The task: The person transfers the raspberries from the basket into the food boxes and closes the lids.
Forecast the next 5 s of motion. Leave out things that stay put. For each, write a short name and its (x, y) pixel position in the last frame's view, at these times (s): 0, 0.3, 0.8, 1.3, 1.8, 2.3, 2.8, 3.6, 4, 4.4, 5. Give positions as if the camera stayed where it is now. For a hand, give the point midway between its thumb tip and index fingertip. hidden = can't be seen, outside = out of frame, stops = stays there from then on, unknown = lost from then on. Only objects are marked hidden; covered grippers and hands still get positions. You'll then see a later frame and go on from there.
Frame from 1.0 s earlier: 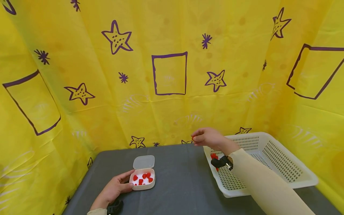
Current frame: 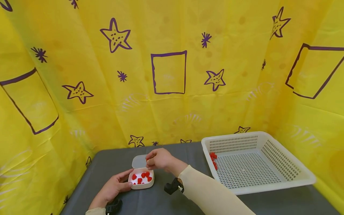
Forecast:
red raspberry: (147, 161) (147, 170) (147, 175) (148, 178) stops
red raspberry: (215, 156) (215, 156) (215, 156) (215, 156) (215, 156) (215, 156) (215, 156) (216, 159) (222, 154) (217, 134) (175, 143)
right hand: (143, 163) (143, 171) (144, 174) (144, 168) (176, 130) (220, 136) (214, 156) (218, 162) (222, 158) (214, 132) (172, 143)

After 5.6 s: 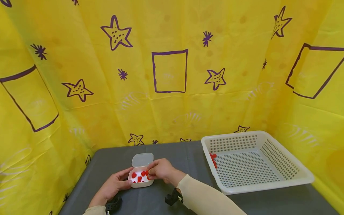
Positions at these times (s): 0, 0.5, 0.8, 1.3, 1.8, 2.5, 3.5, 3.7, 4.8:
right hand: (144, 172) (143, 175) (143, 174) (145, 165) (173, 137) (216, 144) (215, 160) (215, 161) (218, 155)

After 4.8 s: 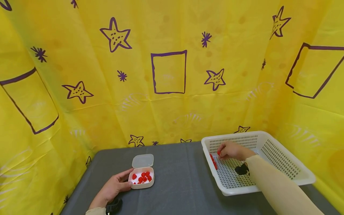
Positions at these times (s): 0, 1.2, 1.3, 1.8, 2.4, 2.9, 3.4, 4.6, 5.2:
red raspberry: (219, 153) (181, 138) (174, 140) (146, 166) (143, 174) stops
right hand: (218, 156) (178, 140) (170, 143) (144, 169) (142, 176) (142, 174) (157, 139) (210, 150) (207, 158)

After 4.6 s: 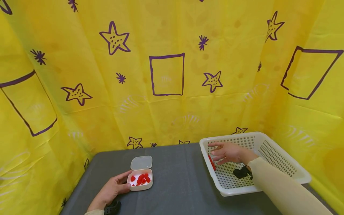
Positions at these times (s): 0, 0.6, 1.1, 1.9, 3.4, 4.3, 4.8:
red raspberry: (212, 162) (212, 162) (212, 162) (212, 161) (168, 151) (144, 178) (144, 179)
right hand: (209, 150) (206, 159) (207, 162) (209, 165) (164, 148) (139, 178) (141, 167)

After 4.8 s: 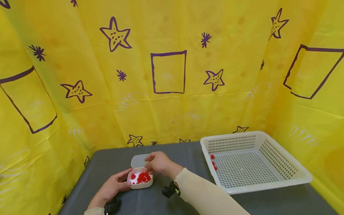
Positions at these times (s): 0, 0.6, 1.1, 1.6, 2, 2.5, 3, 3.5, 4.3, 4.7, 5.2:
red raspberry: (213, 163) (213, 163) (213, 163) (214, 163) (214, 164) (215, 164) (214, 163) (216, 155) (184, 135) (158, 153) (147, 171)
right hand: (142, 165) (192, 131) (215, 149) (209, 163) (210, 168) (212, 170) (212, 169) (213, 156) (181, 133) (154, 152) (143, 169)

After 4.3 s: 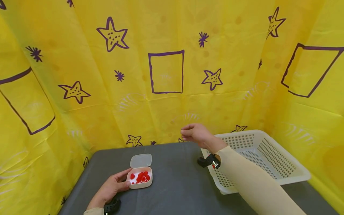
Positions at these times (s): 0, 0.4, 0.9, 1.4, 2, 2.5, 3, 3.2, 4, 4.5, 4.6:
red raspberry: (183, 135) (157, 153) (146, 170) (145, 174) stops
red raspberry: (214, 167) (214, 167) (214, 167) (214, 167) (214, 167) (214, 167) (214, 167) (214, 167) (213, 164) (210, 141) (203, 135)
right hand: (179, 132) (152, 152) (142, 169) (144, 167) (194, 131) (214, 152) (212, 167) (211, 168) (210, 166) (207, 139) (201, 136)

